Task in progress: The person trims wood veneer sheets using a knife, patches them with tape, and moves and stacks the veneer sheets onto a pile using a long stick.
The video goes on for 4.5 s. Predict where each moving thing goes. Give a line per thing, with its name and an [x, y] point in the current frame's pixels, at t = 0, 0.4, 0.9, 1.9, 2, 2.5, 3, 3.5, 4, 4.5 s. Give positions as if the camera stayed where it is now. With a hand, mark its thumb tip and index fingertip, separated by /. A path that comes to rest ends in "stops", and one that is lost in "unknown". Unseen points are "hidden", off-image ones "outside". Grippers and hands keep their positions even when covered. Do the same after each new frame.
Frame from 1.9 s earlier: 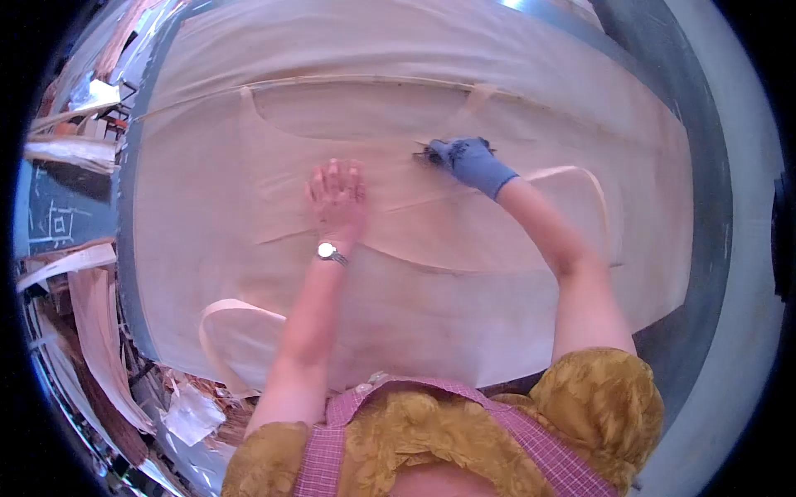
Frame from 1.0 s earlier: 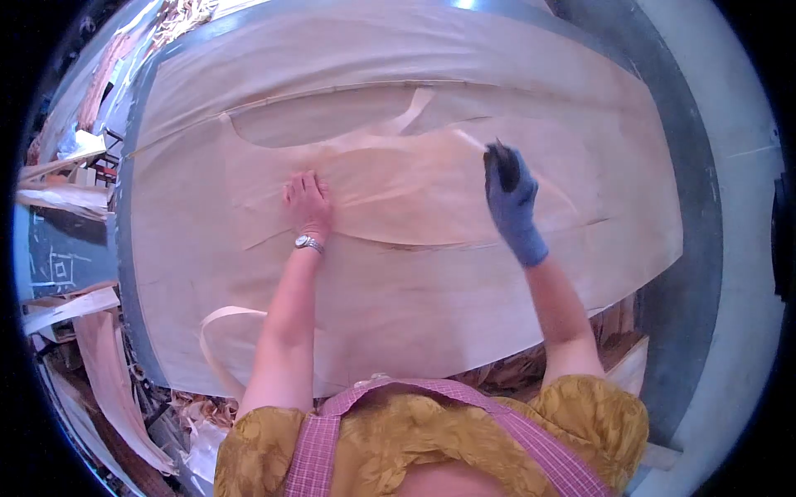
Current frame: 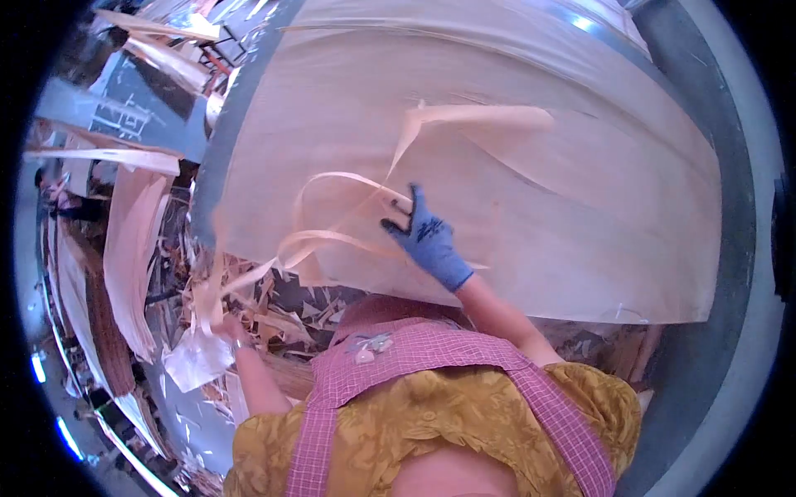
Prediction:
small trimming knife: [400, 209] [375, 211] [454, 168] [474, 92] [489, 85] [554, 187] [560, 154] [529, 132] [527, 122] [530, 124]
wide curved veneer offcut: [417, 122] [358, 200] [290, 225] hidden hidden hidden hidden hidden hidden hidden
leaf-shaped veneer piece: hidden hidden [483, 153] [490, 144] [491, 145] [508, 143] [498, 126] [491, 109] [488, 115] [486, 117]
pointed veneer cutout: hidden hidden hidden [444, 91] [448, 72] [527, 289] stops
left hand: [239, 309]/[219, 302] [298, 286]/[289, 277] [247, 241]/[252, 248] [439, 172]/[441, 158] [439, 171]/[440, 162] [437, 164]/[437, 160] [424, 104]/[422, 106] [417, 94]/[415, 97] [419, 92]/[417, 95] [425, 92]/[422, 96]
right hand: [388, 222]/[410, 191] [371, 218]/[370, 204] [453, 178]/[463, 164] [487, 98]/[488, 95] [495, 93]/[496, 86] [553, 195]/[558, 187] [561, 164]/[565, 152] [539, 146]/[544, 127] [538, 132]/[542, 118] [542, 135]/[545, 123]

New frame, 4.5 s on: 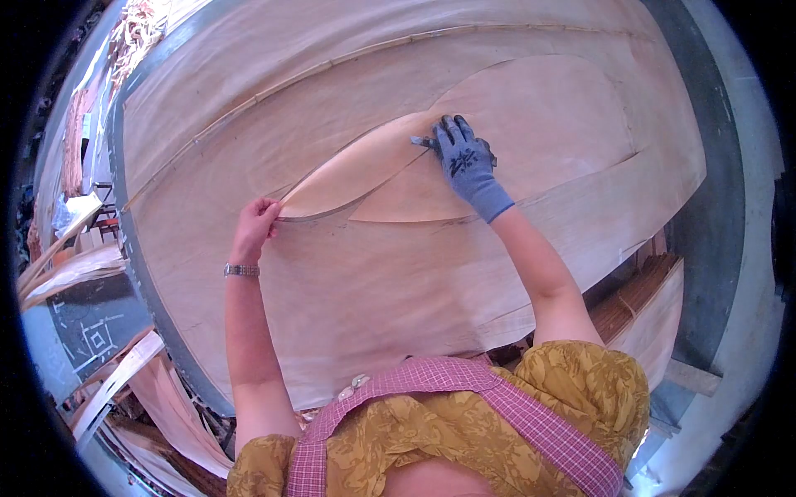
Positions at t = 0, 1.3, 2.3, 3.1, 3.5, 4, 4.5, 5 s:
small trimming knife: [422, 142] [423, 141] [424, 134] [389, 397] [161, 475] hidden hidden [160, 482]
leaf-shaped veneer piece: [364, 165] [344, 174] stops
white tape strip: hidden hidden hidden hidden hidden [135, 495] [145, 452] [174, 486]
left hand: [278, 204]/[279, 207] [278, 210]/[272, 220] [324, 223]/[314, 202] [213, 459]/[188, 461] unknown
right hand: [443, 148]/[439, 127] [439, 146]/[437, 126] [438, 142]/[434, 125] [371, 400]/[373, 386] [166, 473]/[154, 461] unknown

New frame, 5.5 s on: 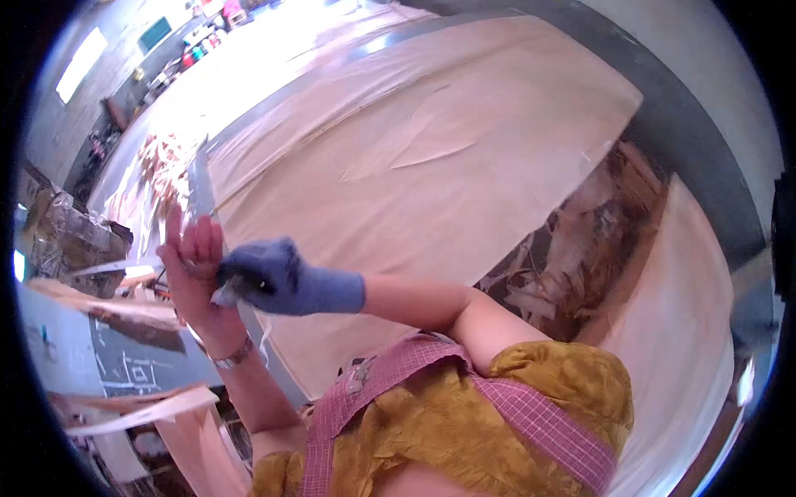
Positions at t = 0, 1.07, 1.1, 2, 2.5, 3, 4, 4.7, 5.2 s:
small trimming knife: [228, 293] [390, 185] [390, 185] [421, 162] [447, 108] [427, 99] [448, 84] [528, 104] [499, 134]
white tape strip: [199, 273] [394, 213] [394, 212] [402, 201] [449, 152] [451, 137] [457, 116] [566, 99] [501, 137]
left hand: [152, 250]/[177, 213] [338, 168]/[331, 167] [336, 167]/[329, 165] [402, 179]/[397, 158] [420, 136]/[420, 121] [429, 122]/[419, 114] [442, 93]/[441, 86] [471, 130]/[468, 115] [496, 143]/[492, 128]
right hand: [235, 288]/[230, 273] [383, 192]/[384, 199] [383, 193]/[384, 200] [413, 170]/[412, 175] [442, 114]/[442, 119] [427, 103]/[430, 106] [445, 91]/[446, 95] [531, 106]/[525, 105] [502, 137]/[503, 136]

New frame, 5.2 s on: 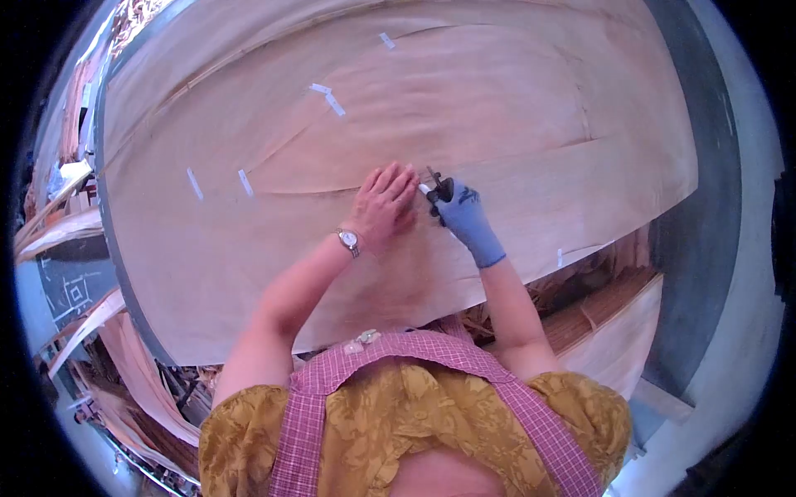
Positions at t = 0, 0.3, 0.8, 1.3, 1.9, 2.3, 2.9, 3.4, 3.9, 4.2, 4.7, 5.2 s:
small trimming knife: [435, 179] [416, 140] [332, 186] [431, 125] [535, 67] [532, 61] [582, 69] [578, 84] [604, 117] [585, 137] [590, 151] [313, 257]
white tape strip: [429, 195] [431, 198] [348, 225] [414, 168] [508, 65] [514, 60] [567, 72] [567, 93] [594, 119] [580, 135] hidden hidden
left hand: [408, 208]/[418, 179] [390, 204]/[396, 179] [309, 222]/[308, 196] [356, 166]/[348, 164] [483, 23]/[469, 20] [502, 47]/[502, 33] [559, 70]/[568, 56] [567, 84]/[572, 64] [579, 117]/[588, 97] [581, 154]/[586, 131] [528, 180]/[531, 154] [272, 422]/[263, 418]
right hand: [436, 191]/[442, 185] [408, 160]/[412, 159] [326, 207]/[333, 210] [413, 151]/[409, 151] [526, 73]/[521, 77] [524, 68]/[520, 72] [570, 68]/[565, 76] [574, 92]/[581, 93] [597, 120]/[596, 128] [578, 145]/[587, 148] [591, 155]/[599, 153] [306, 266]/[314, 259]

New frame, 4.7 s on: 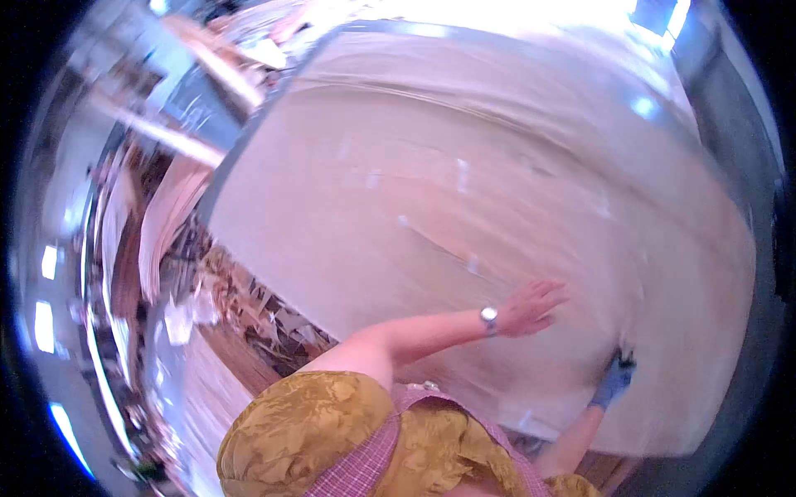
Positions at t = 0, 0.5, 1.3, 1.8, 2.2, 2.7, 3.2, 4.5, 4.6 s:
small trimming knife: [623, 348] [373, 250] [222, 185] [223, 185] [227, 183] [267, 93] [252, 114] [190, 187] [177, 214]
large wood veneer sheet: [479, 211] [479, 211] [479, 211] [479, 211] [479, 211] [479, 211] [321, 61] [174, 175] [178, 197]
long bamboo stick: [510, 128] [510, 128] [510, 128] [510, 128] [510, 128] [304, 59] [312, 78] hidden hidden
left hand: [552, 317]/[567, 297] [220, 315]/[219, 307] [177, 298]/[179, 302] [188, 169]/[190, 170] [249, 104]/[252, 102] [274, 73]/[283, 71] [335, 41]/[346, 31] [155, 204]/[159, 212] [147, 209]/[151, 218]
right hand: [621, 350]/[630, 355] [364, 251]/[371, 254] [218, 185]/[224, 188] [223, 185]/[224, 187] [226, 183]/[228, 182] [279, 84]/[283, 85] [260, 108]/[261, 109] [191, 192]/[193, 190] [177, 222]/[180, 218]

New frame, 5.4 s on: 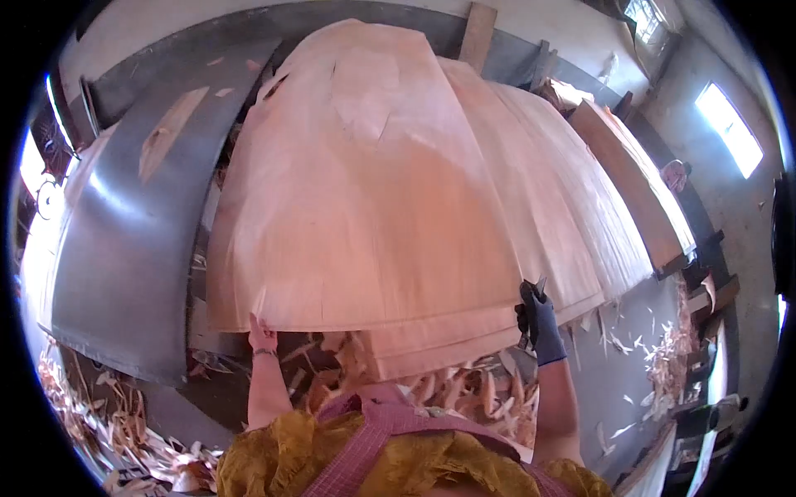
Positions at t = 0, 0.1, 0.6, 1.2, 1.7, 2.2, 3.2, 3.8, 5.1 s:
small trimming knife: [540, 287] [572, 277] [625, 271] [612, 271] [608, 304] [596, 291] [576, 269] [574, 285] [569, 297]
large wood veneer sheet: [367, 174] [405, 174] [533, 190] [536, 187] [522, 204] [510, 198] [494, 196] [480, 234] [498, 260]
left hand: [247, 313]/[262, 312] [275, 310]/[282, 313] [407, 315]/[410, 318] [442, 310]/[447, 315] [455, 366]/[457, 365] [456, 340]/[451, 340] [448, 315]/[443, 315] [446, 323]/[449, 326] [412, 345]/[414, 347]
right hand: [525, 285]/[521, 286] [558, 277]/[554, 277] [620, 270]/[616, 270] [608, 269]/[605, 268] [605, 304]/[602, 303] [593, 289]/[592, 287] [576, 268]/[575, 265] [572, 284]/[571, 279] [569, 293]/[570, 290]

